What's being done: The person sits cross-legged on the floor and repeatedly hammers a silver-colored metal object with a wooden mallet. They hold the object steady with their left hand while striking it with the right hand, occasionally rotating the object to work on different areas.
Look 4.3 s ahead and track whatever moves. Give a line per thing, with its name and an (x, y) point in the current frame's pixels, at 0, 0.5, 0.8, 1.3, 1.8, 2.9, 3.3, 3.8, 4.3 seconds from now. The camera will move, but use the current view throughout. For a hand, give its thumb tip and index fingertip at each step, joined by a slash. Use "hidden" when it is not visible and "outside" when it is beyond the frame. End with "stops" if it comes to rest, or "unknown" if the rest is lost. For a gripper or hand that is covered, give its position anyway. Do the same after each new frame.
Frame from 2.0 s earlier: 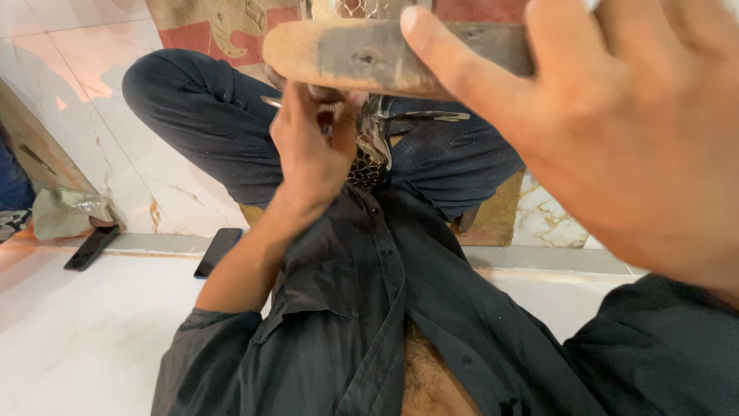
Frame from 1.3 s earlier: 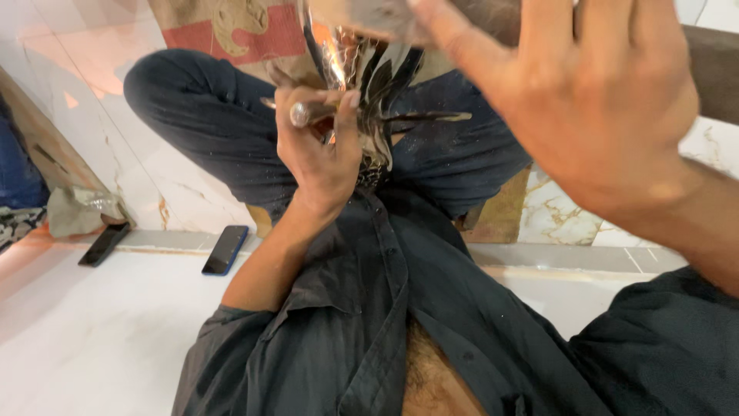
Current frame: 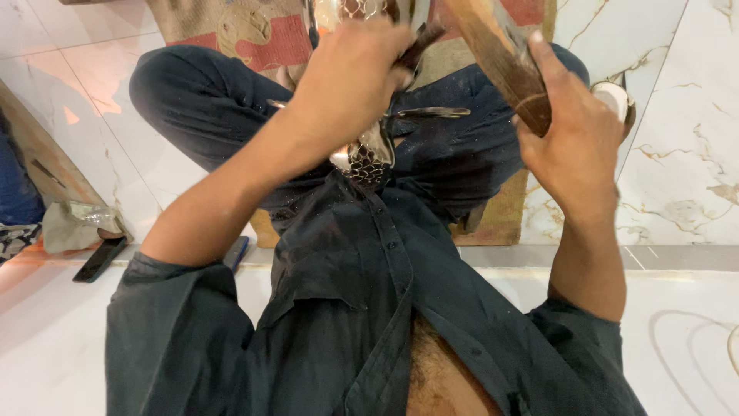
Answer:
flat wooden mallet: (506, 64) (607, 130) (588, 127) (600, 152) (592, 257) (687, 220) outside outside (587, 195)
metal punch: (418, 46) (447, 48) (483, 42) (468, 75) (468, 156) (443, 63) (433, 24) (457, 42) (453, 127)
left hand: (407, 68)/(407, 39) (424, 83)/(462, 24) (452, 64)/(483, 26) (440, 103)/(484, 62) (434, 142)/(483, 166) unknown
right hand: (520, 117)/(563, 35) (521, 144)/(618, 134) (519, 167)/(596, 135) (523, 186)/(613, 150) (549, 233)/(626, 260) (551, 209)/(692, 206) (666, 128)/(671, 59) outside (592, 225)/(690, 226)

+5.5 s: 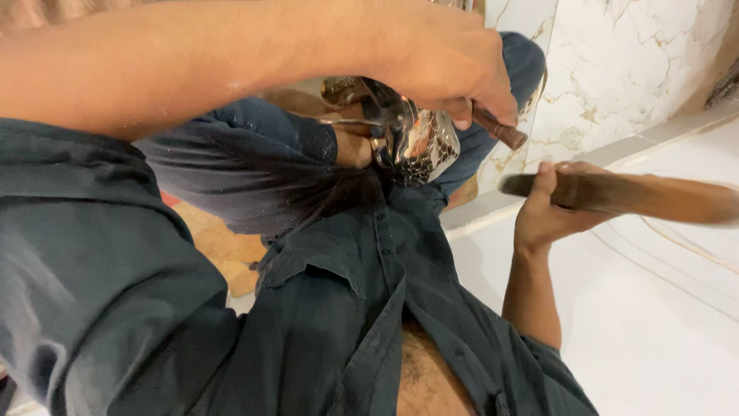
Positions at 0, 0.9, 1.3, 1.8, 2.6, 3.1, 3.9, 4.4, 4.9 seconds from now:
flat wooden mallet: (624, 194) (652, 80) outside outside (605, 109) (534, 148) (509, 123) (501, 101) (537, 49)
metal punch: (494, 125) (417, 59) (379, 26) (379, 40) (486, 78) (476, 122) (462, 72) (471, 76) (413, 33)
left hand: (468, 127)/(505, 124) (440, 23)/outside (409, 45)/outside (408, 49)/outside (464, 103)/(510, 64) (460, 115)/(502, 104) (434, 90)/(475, 57) (443, 95)/(484, 57) (417, 55)/(424, 5)
right hand: (545, 166)/(606, 177) (578, 120)/(678, 58) (593, 41)/outside outside (560, 122)/(663, 74) (542, 155)/(617, 140) (472, 149)/(522, 115) (490, 126)/(539, 94) (549, 83)/(597, 16)

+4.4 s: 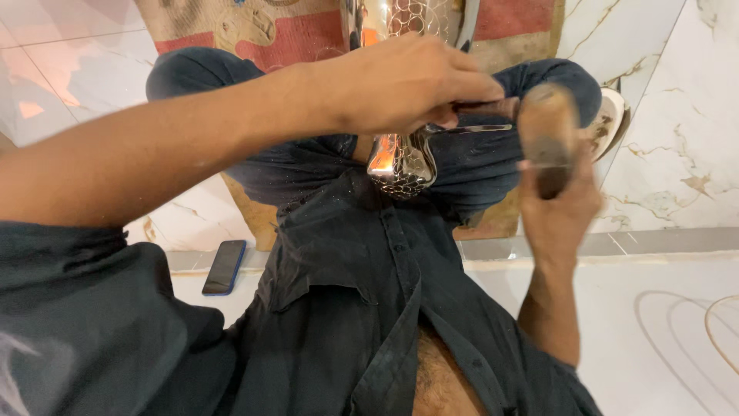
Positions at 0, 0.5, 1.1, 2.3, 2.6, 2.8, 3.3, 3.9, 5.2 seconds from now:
flat wooden mallet: (548, 141) (574, 95) (598, 56) (538, 110) (526, 141) (532, 142) (527, 129) (623, 98) (404, 79)
metal punch: (483, 110) (412, 60) (360, 87) (464, 93) (449, 34) (477, 71) (477, 95) (460, 59) (368, 133)
left hand: (452, 123)/(499, 94) (420, 81)/(419, 36) (391, 94)/(361, 63) (443, 115)/(474, 79) (451, 77)/(457, 55) (452, 90)/(486, 54) (452, 107)/(479, 84) (439, 91)/(467, 46) (385, 107)/(386, 92)
right hand: (528, 165)/(595, 143) (589, 134)/(643, 70) (564, 76)/(582, 28) (521, 145)/(591, 93) (488, 173)/(543, 136) (487, 171)/(544, 135) (507, 153)/(589, 120) (567, 111)/(624, 70) (503, 150)/(492, 114)

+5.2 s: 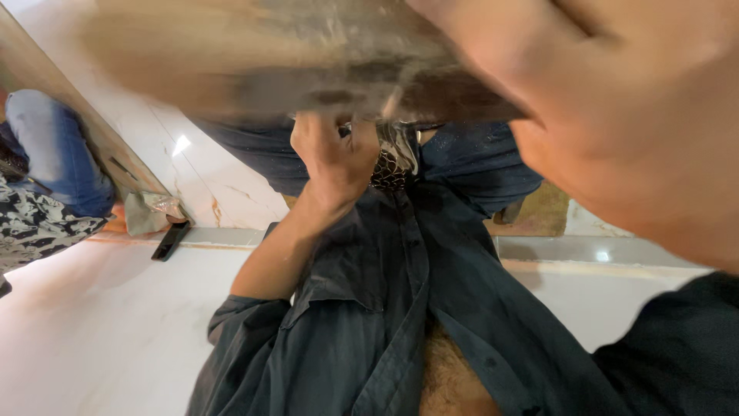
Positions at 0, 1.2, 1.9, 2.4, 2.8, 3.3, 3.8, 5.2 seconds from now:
flat wooden mallet: (393, 64) (570, 84) (579, 87) (551, 120) (580, 104) (540, 69) (659, 86) (343, 41)
metal punch: (344, 125) (457, 72) (290, 31) (309, 11) (272, 15) (433, 48) (427, 39) (321, 90)
silver bird-shaped metal ornament: (393, 139) (393, 139) (382, 63) (297, 81) (305, 90) (300, 124) stops
left hand: (364, 97)/(356, 81) (429, 90)/(463, 55) (304, 28)/(292, 10) (318, 8)/outside (289, 1)/outside (408, 73)/(449, 25) (404, 67)/(435, 30) (342, 71)/(317, 63)
right hand: (511, 136)/(498, 93) (522, 136)/(589, 83) (510, 114)/(602, 62) (469, 140)/(571, 85) (502, 139)/(594, 76) (536, 124)/(568, 60) (554, 118)/(647, 64) (486, 122)/(474, 89)

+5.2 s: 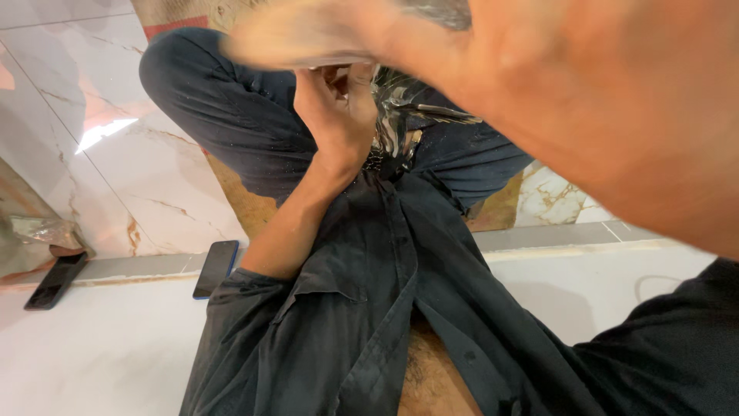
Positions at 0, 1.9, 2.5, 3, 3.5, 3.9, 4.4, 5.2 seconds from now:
flat wooden mallet: (369, 29) (527, 75) (603, 57) (546, 38) (492, 20) (323, 14) outside (604, 16)
metal punch: (337, 76) hidden hidden (366, 32) (338, 42) (340, 64) outside (415, 3)
left hand: (360, 59)/(337, 49) (421, 46)/(413, 41) (430, 44)/(426, 39) (394, 26)/(380, 19) (375, 41)/(344, 29) (366, 39)/(346, 30) (385, 10)/outside (413, 28)/outside
right hand: (497, 107)/(494, 75) (506, 113)/(554, 56) (587, 90)/(659, 18) (599, 86)/(628, 32) (558, 102)/(583, 60) (478, 91)/(495, 55) outside (611, 50)/outside

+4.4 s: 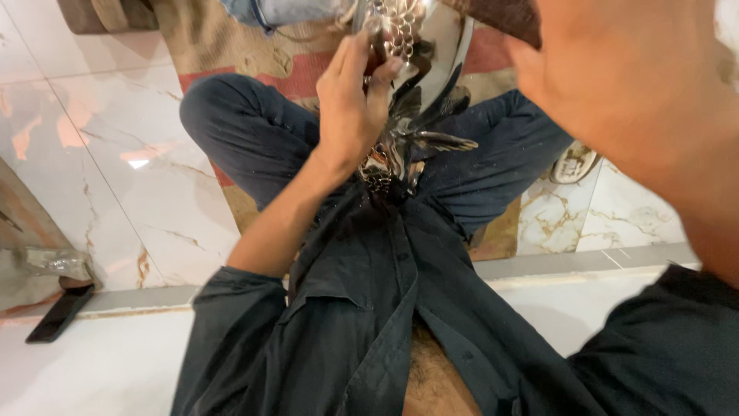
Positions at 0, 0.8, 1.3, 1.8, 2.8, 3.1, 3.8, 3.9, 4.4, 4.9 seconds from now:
flat wooden mallet: (502, 14) (566, 59) (538, 86) (549, 104) (645, 142) (595, 81) outside (610, 10) (579, 58) (549, 103)
metal punch: (375, 52) (416, 54) (440, 60) (463, 66) (490, 77) (482, 41) (390, 44) (381, 48) (361, 62) (370, 83)
left hand: (392, 60)/(382, 35) (415, 72)/(416, 42) unknown
right hand: (528, 34)/outside (576, 84)/(582, 40) (511, 121)/(567, 59) (527, 127)/(603, 93) (554, 140)/(637, 128) (587, 128)/(668, 68) (642, 16)/(673, 3) (634, 20)/(664, 1) (570, 79)/(586, 43) (517, 120)/(549, 77)

